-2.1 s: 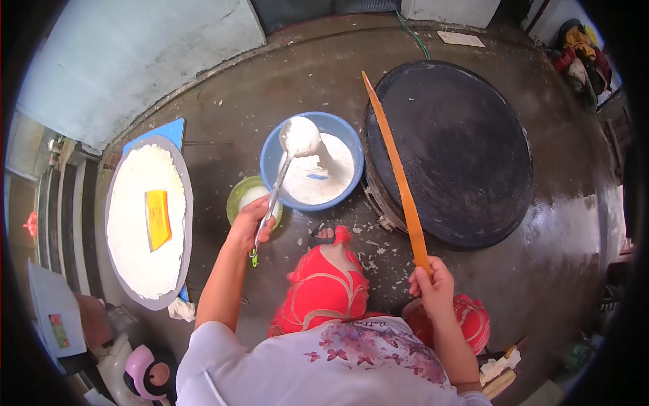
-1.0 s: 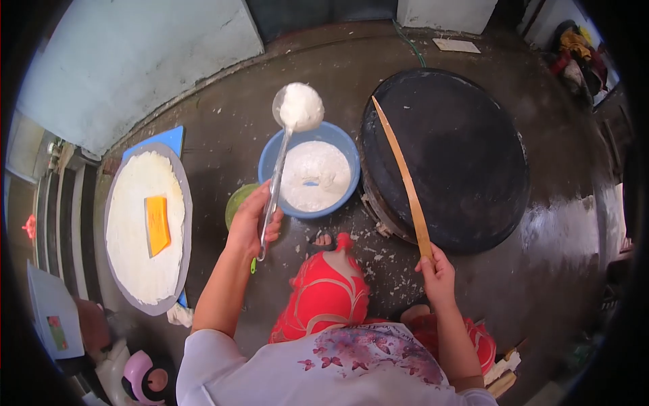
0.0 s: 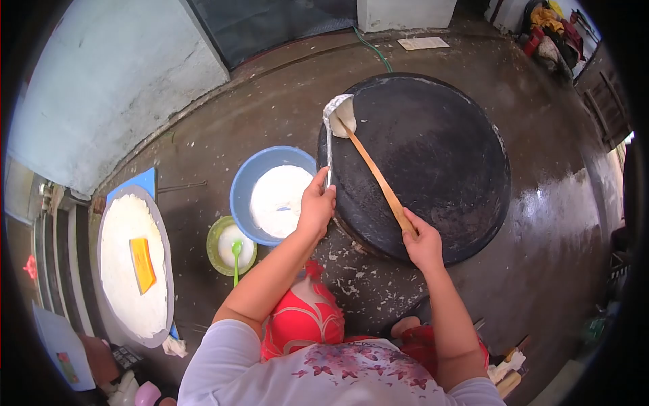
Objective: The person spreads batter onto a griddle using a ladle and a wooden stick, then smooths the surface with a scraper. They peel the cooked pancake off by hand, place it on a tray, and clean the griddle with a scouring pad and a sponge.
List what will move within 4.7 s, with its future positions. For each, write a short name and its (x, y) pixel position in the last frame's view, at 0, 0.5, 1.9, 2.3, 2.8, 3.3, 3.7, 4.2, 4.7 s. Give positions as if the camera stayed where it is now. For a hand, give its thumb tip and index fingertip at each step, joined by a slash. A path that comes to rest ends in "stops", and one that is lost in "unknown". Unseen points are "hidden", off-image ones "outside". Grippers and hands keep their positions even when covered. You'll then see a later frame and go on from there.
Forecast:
metal ladle: (330, 148) (335, 92) (268, 224) (268, 226) (268, 223) (267, 225) (266, 225) (261, 225) (253, 228)
long flat wooden stick: (379, 179) (378, 190) (405, 124) (423, 112) (420, 125) (448, 129) (465, 127) (471, 153) (487, 160)
left hand: (338, 188)/(329, 170) (328, 110)/(346, 104) (263, 246)/(269, 237) (263, 245)/(269, 238) (263, 242)/(269, 235) (262, 245)/(268, 238) (258, 244)/(264, 238) (257, 241)/(263, 237) (249, 242)/(255, 237)
right hand: (410, 232)/(410, 209) (420, 235)/(410, 213) (429, 169)/(427, 152) (436, 150)/(437, 135) (428, 161)/(435, 143) (453, 171)/(460, 153) (463, 162)/(473, 147) (459, 196)/(478, 176) (481, 212)/(487, 197)

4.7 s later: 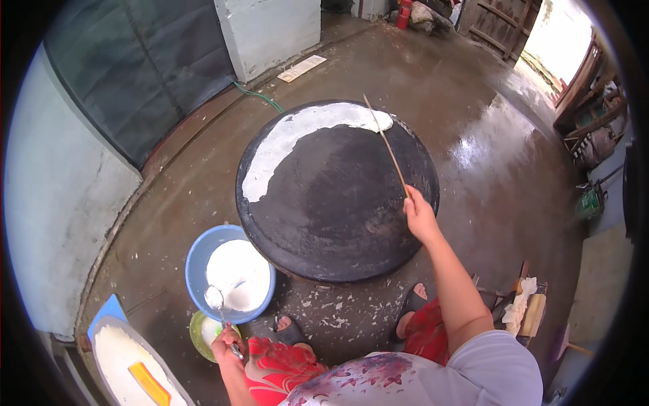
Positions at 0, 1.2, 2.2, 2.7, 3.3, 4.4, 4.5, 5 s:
metal ladle: (222, 316) (215, 324) (218, 324) (220, 326) (220, 333) (211, 346) stops
long flat wooden stick: (392, 155) (404, 159) (352, 172) (330, 198) (335, 211) (284, 293) (279, 296) (271, 286)
left hand: (225, 329)/(228, 323) (221, 344)/(227, 335) (223, 343)/(228, 334) (225, 342)/(231, 334) (226, 348)/(232, 341) (218, 363)/(223, 354) stops
right hand: (410, 202)/(410, 187) (414, 184)/(412, 177) (383, 191)/(377, 185) (359, 215)/(352, 207) (375, 233)/(369, 222) (285, 309)/(290, 279) (284, 323)/(293, 293) (276, 307)/(280, 278)

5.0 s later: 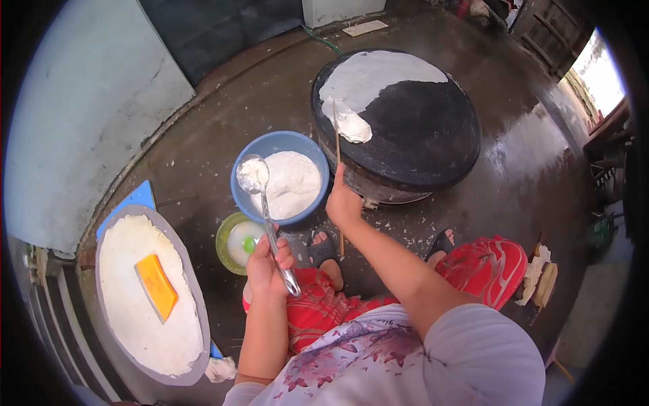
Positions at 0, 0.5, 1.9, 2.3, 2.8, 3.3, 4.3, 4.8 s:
metal ladle: (267, 215) (266, 219) (289, 208) (300, 198) (314, 183) (326, 171) (337, 154) (335, 159)
long flat wooden stick: (339, 171) (372, 185) (419, 198) (443, 192) (478, 175) (489, 141) (470, 95) (467, 108)
left hand: (266, 236)/(277, 226) (267, 236)/(276, 228) (288, 225)/(299, 218) (295, 215)/(307, 208) (311, 201)/(320, 194) (323, 187)/(332, 182) (333, 173)/(343, 166) (331, 179)/(340, 173)
right hand: (337, 194)/(349, 162) (368, 208)/(383, 178) (430, 222)/(430, 202) (458, 219)/(455, 199) (492, 198)/(489, 182) (503, 159)/(497, 146) (476, 102)/(471, 94) (477, 121)/(472, 118)

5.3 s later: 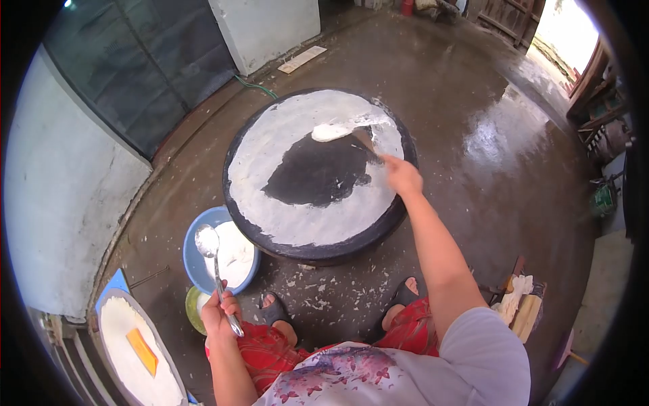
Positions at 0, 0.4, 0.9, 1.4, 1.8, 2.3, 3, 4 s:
metal ladle: (217, 272) (212, 277) (210, 280) (210, 282) (209, 286) (207, 287) (209, 284) (215, 282)
long flat wooden stick: (372, 149) (347, 157) (336, 172) (319, 197) (307, 234) (304, 235) (340, 194) (405, 166)
left hand: (217, 289)/(225, 281) (214, 293)/(221, 286) (212, 297)/(218, 289) (212, 298)/(219, 292) (211, 301)/(218, 294) (211, 303)/(217, 296) (212, 301)/(219, 294) (215, 298)/(223, 291)
right hand: (396, 165)/(390, 159) (361, 172)/(356, 166) (355, 185)/(351, 178) (336, 202)/(328, 197) (319, 245)/(305, 228) (331, 249)/(322, 231) (359, 224)/(357, 205) (415, 185)/(413, 175)

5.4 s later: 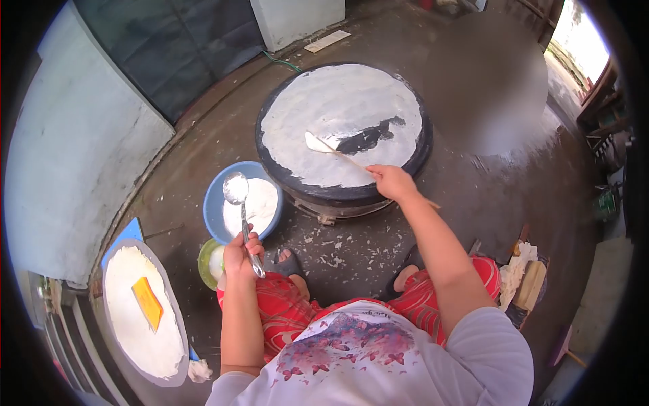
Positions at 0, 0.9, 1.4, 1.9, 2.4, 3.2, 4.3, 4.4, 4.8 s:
metal ladle: (244, 216) (244, 219) (245, 219) (245, 219) (258, 212) (308, 187) (220, 226) (225, 233) (244, 237)
long flat wooden stick: (369, 171) (380, 172) (415, 160) (419, 165) (418, 170) (382, 191) (396, 205) (334, 216) (364, 192)
left hand: (244, 231)/(251, 225) (242, 236)/(250, 230) (244, 234)/(254, 228) (246, 233)/(255, 228) (260, 232)/(267, 228) (312, 212)/(317, 203) (215, 238)/(222, 239) (221, 238)/(228, 239) (232, 272)/(246, 267)
right hand: (379, 173)/(375, 167) (397, 200)/(393, 180) (423, 192)/(426, 173) (437, 182)/(431, 175) (424, 193)/(419, 185) (394, 216)/(392, 206) (398, 209)/(396, 201) (348, 230)/(343, 220) (369, 215)/(375, 184)

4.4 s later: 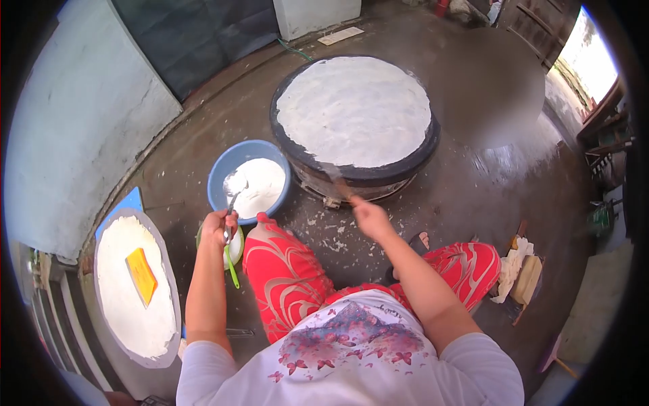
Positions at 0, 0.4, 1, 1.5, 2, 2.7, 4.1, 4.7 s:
metal ladle: (230, 207) (247, 214) stops
long flat wooden stick: (346, 193) (380, 167) (365, 152) (333, 149) (330, 112) (327, 86) (420, 133) (416, 120)
left hand: (228, 209)/(235, 211) (234, 247)/(248, 243) (284, 239)/(299, 240) (289, 288)/(293, 287) (271, 278)/(279, 277) (245, 265)/(245, 251) (253, 265)/(254, 251) (257, 264)/(256, 251)
right hand: (358, 207)/(354, 197) (385, 189)/(391, 161) (378, 184)/(377, 167) (348, 169)/(353, 156) (343, 134)/(344, 118) (337, 99)/(337, 92) (429, 150)/(425, 142) (427, 142)/(422, 139)

